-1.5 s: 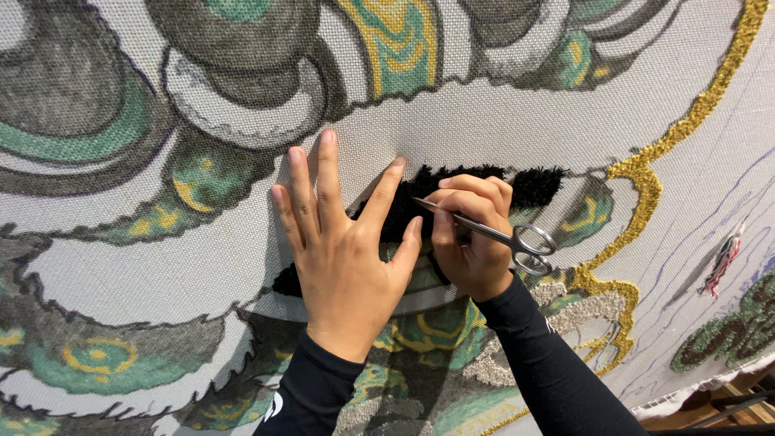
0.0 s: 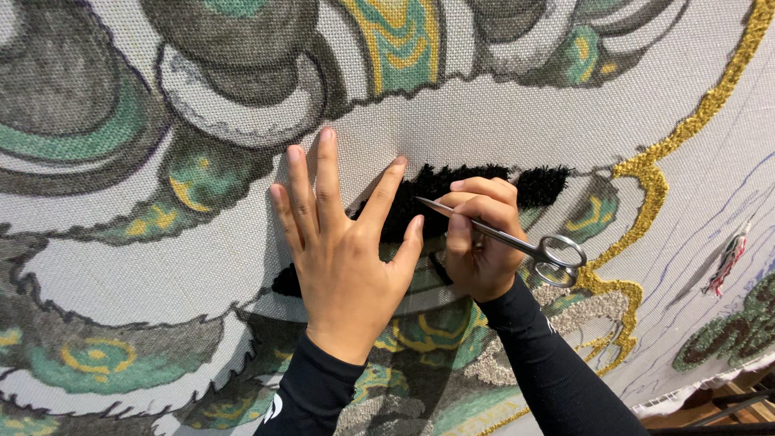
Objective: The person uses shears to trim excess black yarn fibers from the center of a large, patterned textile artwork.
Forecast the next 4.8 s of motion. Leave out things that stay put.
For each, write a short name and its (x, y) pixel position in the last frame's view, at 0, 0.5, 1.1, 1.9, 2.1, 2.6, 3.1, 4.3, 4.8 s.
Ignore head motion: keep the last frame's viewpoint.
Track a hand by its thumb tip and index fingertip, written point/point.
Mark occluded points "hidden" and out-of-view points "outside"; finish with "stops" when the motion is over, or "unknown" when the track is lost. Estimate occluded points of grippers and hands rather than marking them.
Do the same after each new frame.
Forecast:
silver metal scissors: (503, 236) (484, 230) (486, 227) (487, 233) (497, 234) (497, 233) (500, 235) (482, 233) (479, 233)
right hand: (456, 211)/(462, 207) (439, 207)/(443, 204) (442, 203)/(445, 200) (439, 207)/(445, 203) (450, 209)/(456, 207) (450, 208)/(455, 206) (452, 209)/(460, 207) (439, 207)/(441, 204) (437, 209)/(439, 203)

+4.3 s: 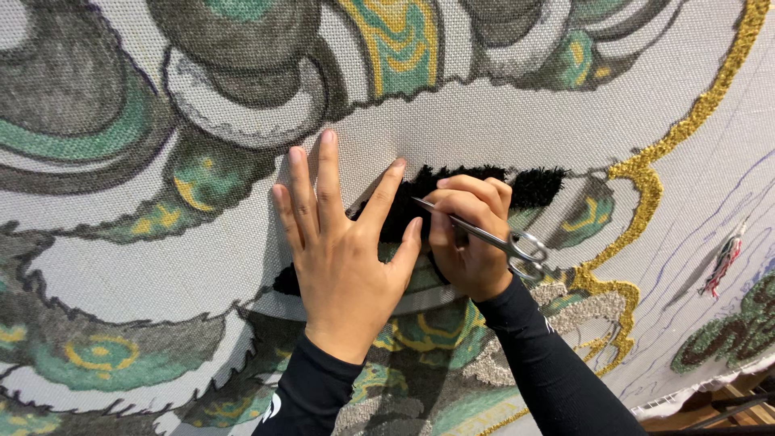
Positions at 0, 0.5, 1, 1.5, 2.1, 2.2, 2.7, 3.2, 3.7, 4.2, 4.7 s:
silver metal scissors: (482, 234) (478, 235) (486, 238) (487, 234) (484, 237) (478, 235) (517, 255) (528, 232) (536, 235) (504, 228) (495, 228)
left hand: (417, 223)/(403, 167) (418, 223)/(403, 165) (417, 223)/(402, 166) (418, 224)/(403, 167) (418, 225)/(401, 168) (416, 227)/(401, 169) (423, 243)/(396, 176) (434, 276)/(406, 211) (458, 290)/(436, 218) (458, 279)/(426, 213) (453, 282)/(428, 216)
right hand: (439, 209)/(441, 205) (438, 210)/(440, 205) (442, 209)/(446, 207) (442, 205)/(448, 203) (439, 207)/(444, 206) (434, 206)/(438, 204) (470, 229)/(476, 221) (496, 225)/(493, 209) (491, 229)/(501, 207) (462, 223)/(466, 207) (452, 219)/(452, 205)

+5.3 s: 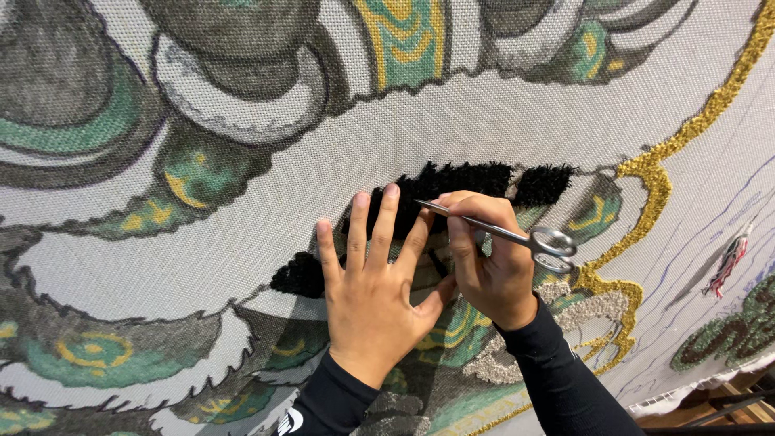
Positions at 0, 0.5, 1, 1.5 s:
silver metal scissors: (499, 230) (500, 237) (480, 241) (471, 237)
right hand: (453, 219)/(455, 205) (457, 218)/(457, 208) (440, 219)/(438, 209) (438, 216)/(435, 209)

